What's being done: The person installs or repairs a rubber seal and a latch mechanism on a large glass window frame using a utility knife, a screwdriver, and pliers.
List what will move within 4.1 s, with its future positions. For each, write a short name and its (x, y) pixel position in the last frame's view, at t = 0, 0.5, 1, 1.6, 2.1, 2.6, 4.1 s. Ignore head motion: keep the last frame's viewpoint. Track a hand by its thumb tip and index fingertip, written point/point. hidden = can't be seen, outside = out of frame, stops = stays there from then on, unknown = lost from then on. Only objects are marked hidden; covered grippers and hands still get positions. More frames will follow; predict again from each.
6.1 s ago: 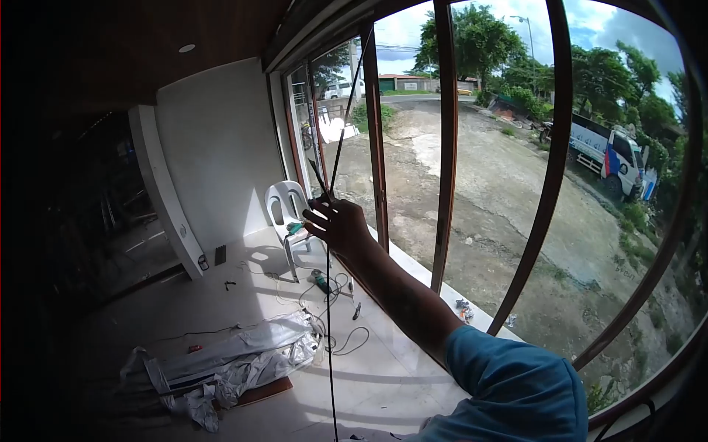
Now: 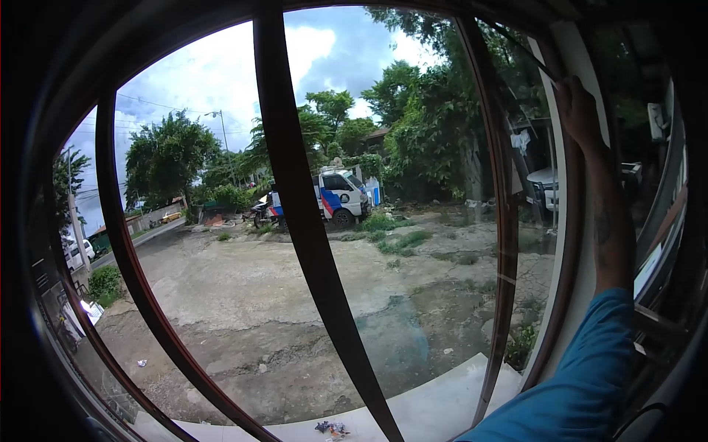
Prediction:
crumpled wad of black-and-white protective film: hidden hidden hidden (571, 357) outside outside hidden
black film strip: hidden (611, 124) (622, 154) (609, 387) (525, 437) outside hidden

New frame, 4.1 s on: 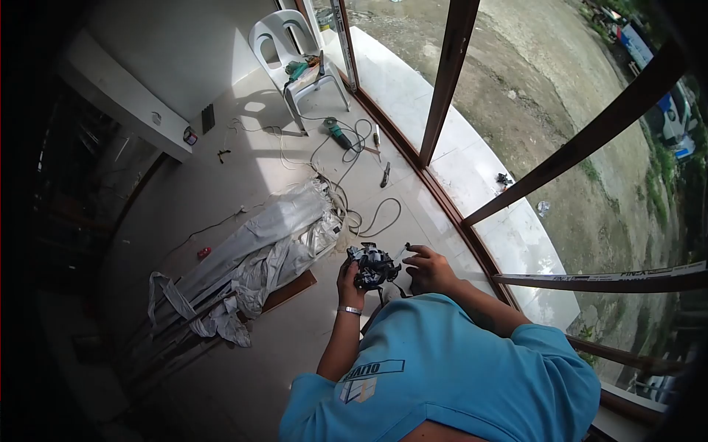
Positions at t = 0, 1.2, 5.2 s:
crumpled wad of black-and-white protective film: (373, 266) (282, 158) hidden
left hand: (352, 263)/(357, 255) (275, 150)/(272, 160) unknown
right hand: (412, 271)/(404, 262) (371, 60)/(372, 58) unknown

